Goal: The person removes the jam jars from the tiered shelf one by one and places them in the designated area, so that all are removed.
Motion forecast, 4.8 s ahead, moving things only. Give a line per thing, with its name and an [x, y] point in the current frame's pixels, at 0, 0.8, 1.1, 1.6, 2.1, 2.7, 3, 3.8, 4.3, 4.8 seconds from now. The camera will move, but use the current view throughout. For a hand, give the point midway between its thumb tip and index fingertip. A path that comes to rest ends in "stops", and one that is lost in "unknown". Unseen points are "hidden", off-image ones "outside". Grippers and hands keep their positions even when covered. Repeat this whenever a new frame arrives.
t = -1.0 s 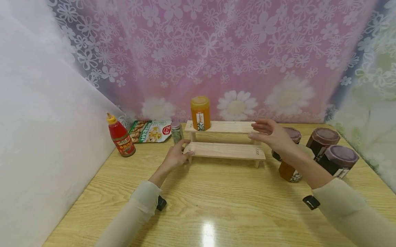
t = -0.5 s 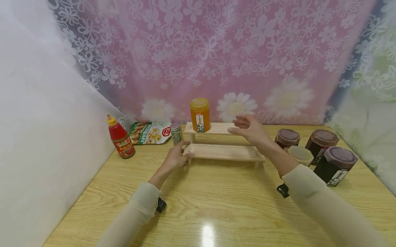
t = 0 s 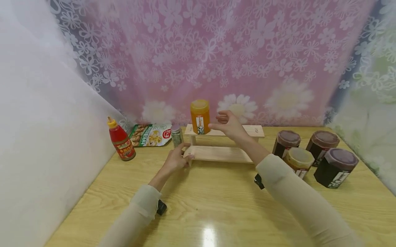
orange jam jar with yellow lid: [200, 117] [201, 117] [205, 119] [215, 124] [231, 133] [254, 151] [268, 165] [301, 189] [319, 190] [327, 187]
right hand: [218, 118] [204, 117] [208, 118] [217, 123] [232, 130] [255, 148] [267, 161] [304, 183] [321, 185] [329, 181]

